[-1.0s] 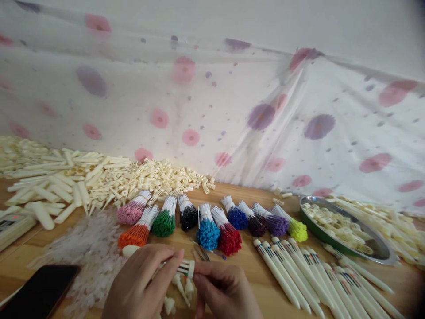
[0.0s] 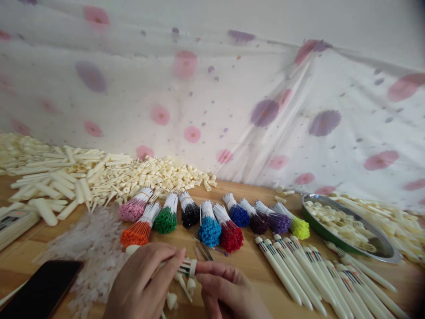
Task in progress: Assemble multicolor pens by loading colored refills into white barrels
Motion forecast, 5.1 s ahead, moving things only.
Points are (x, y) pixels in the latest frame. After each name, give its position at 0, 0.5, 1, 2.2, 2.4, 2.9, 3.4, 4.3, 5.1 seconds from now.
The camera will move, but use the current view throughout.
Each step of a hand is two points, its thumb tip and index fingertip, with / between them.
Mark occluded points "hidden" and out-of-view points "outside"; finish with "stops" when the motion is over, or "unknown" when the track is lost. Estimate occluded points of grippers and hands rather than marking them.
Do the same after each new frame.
white multicolor pen barrel: (164, 261) (156, 253) (166, 254) (199, 241) (198, 242) (196, 240) (177, 248) (183, 255) (186, 260)
light blue-tipped refill: hidden hidden hidden hidden hidden (230, 234) (229, 270) (218, 280) (215, 281)
left hand: (163, 267)/(184, 254) (169, 245)/(165, 248) (178, 245)/(172, 249) (216, 229)/(205, 235) (214, 230)/(204, 236) (212, 238)/(205, 236) (170, 251)/(189, 250) (174, 258)/(189, 257) (177, 265)/(193, 263)
right hand: (197, 272)/(181, 281) (217, 224)/(218, 228) (211, 222)/(214, 227) (212, 224)/(212, 220) (214, 227)/(218, 228) (247, 259)/(266, 265) (268, 299)/(282, 297) (252, 305)/(267, 304) (243, 307)/(262, 304)

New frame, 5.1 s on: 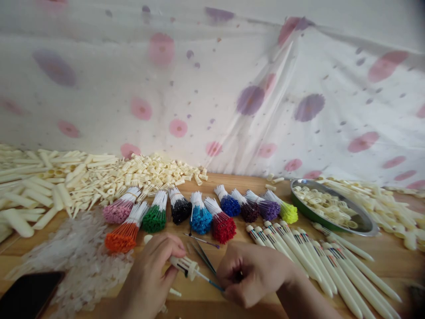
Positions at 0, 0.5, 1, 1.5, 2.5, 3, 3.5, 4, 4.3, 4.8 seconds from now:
white multicolor pen barrel: (173, 259) (174, 259) (171, 257) (164, 250) (162, 255) (164, 252) (159, 250) (159, 253) (158, 251) (161, 253)
light blue-tipped refill: (202, 276) (204, 279) (185, 263) (178, 251) hidden hidden hidden hidden hidden hidden
left hand: (163, 265)/(179, 261) (164, 265)/(180, 261) (165, 260)/(180, 258) (162, 253)/(172, 249) (176, 257)/(176, 254) (161, 255)/(173, 252) (160, 252)/(175, 252) (160, 251)/(175, 251) (160, 246)/(169, 248) (177, 245)/(164, 250)
right hand: (231, 299)/(248, 294) (232, 301)/(250, 296) (203, 263)/(214, 276) (201, 243)/(199, 255) (203, 265)/(189, 251) (191, 254)/(186, 260) (186, 258)/(185, 268) (192, 262)/(181, 267) (187, 254)/(178, 254) (229, 215)/(232, 221)

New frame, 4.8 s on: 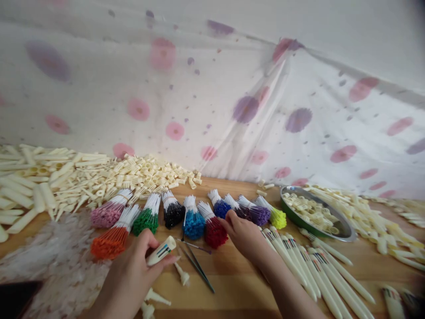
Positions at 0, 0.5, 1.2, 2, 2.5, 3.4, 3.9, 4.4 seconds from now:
white multicolor pen barrel: (151, 260) (161, 273) (159, 269) (162, 268) (166, 271) (168, 274) (166, 275) (169, 284)
red-tipped refill: hidden hidden (211, 223) (218, 252) (204, 259) (195, 262) (182, 269) hidden
left hand: (169, 251)/(155, 256) (181, 265)/(171, 275) (180, 264)/(162, 269) (175, 269)/(175, 270) (174, 272)/(181, 271) (179, 274)/(181, 279) (178, 277)/(185, 273) (178, 285)/(190, 280)
right hand: (222, 220)/(224, 226) (216, 223)/(224, 229) (222, 231)/(223, 235) (249, 249)/(251, 259) (229, 249)/(232, 256) (219, 253)/(221, 258) (198, 254)/(206, 277) (208, 280)/(196, 281)

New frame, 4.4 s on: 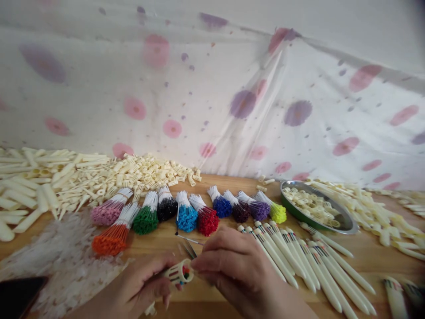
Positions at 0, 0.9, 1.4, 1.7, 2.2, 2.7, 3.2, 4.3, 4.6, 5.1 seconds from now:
white multicolor pen barrel: (166, 276) (166, 280) (166, 279) (167, 276) (165, 274) (166, 274) (163, 259) (161, 264) (160, 266) (157, 260)
left hand: (175, 278)/(188, 274) (178, 277)/(183, 292) (180, 276)/(187, 278) (179, 278)/(188, 275) (178, 275)/(187, 277) (179, 274)/(187, 274) (178, 255)/(179, 261) (178, 256)/(175, 253) (179, 255)/(176, 254) (175, 244)/(173, 247)
right hand: (203, 272)/(190, 273) (198, 267)/(185, 274) (197, 262)/(188, 274) (196, 261)/(190, 280) (194, 266)/(190, 275) (192, 266)/(189, 279) (195, 255)/(190, 247) (223, 202)/(225, 197) (222, 206)/(223, 201) (222, 206)/(223, 201)

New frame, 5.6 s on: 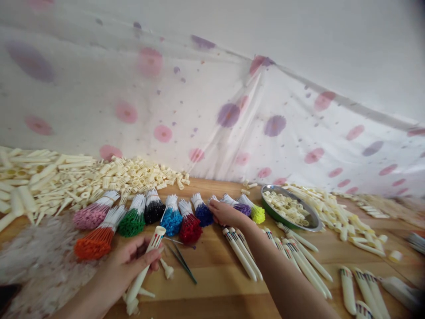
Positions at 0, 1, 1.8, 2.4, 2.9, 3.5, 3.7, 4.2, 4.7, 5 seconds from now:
white multicolor pen barrel: (147, 261) (197, 244) (158, 252) (164, 262) (169, 273) (170, 275) (170, 273) (171, 275) (171, 274) (175, 279)
dark purple-tipped refill: hidden (217, 216) (210, 232) (199, 249) (197, 261) (185, 267) (185, 266) (185, 269) hidden hidden
left hand: (165, 246)/(162, 250) (212, 226)/(207, 232) (173, 250)/(176, 243) (176, 262)/(185, 255) (179, 271)/(188, 272) (183, 276)/(195, 266) (183, 274)/(188, 283) (182, 275)/(182, 292) (182, 275)/(192, 268) (185, 279)/(186, 296)
right hand: (208, 212)/(208, 206) (208, 219)/(208, 220) (231, 228)/(232, 236) (220, 237)/(221, 246) (218, 246)/(218, 256) (198, 262)/(198, 271) (205, 254)/(197, 271) (204, 269)/(195, 268) (197, 263)/(198, 281) (206, 266)/(200, 271)

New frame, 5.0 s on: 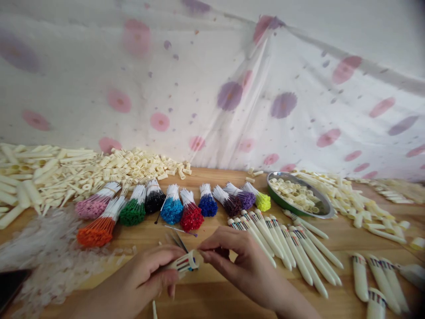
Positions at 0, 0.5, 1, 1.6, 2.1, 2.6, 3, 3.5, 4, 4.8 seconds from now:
white multicolor pen barrel: (171, 268) (171, 277) (171, 279) (173, 283) (170, 273) (170, 270) (170, 262) (173, 261) (172, 265) (173, 268)
left hand: (182, 268)/(184, 283) (181, 277)/(193, 275) (183, 278)/(193, 279) (186, 277)/(184, 296) (181, 269)/(184, 284) (184, 267)/(185, 281) (184, 259)/(184, 271) (186, 254)/(192, 259) (186, 262)/(189, 267) (181, 281)/(188, 266)
right hand: (203, 255)/(196, 260) (205, 265)/(194, 268) (204, 264)/(195, 274) (201, 274)/(192, 282) (201, 274)/(193, 270) (191, 265)/(197, 267) (192, 255)/(194, 251) (192, 251)/(191, 246) (198, 259)/(189, 253) (196, 273)/(185, 286)

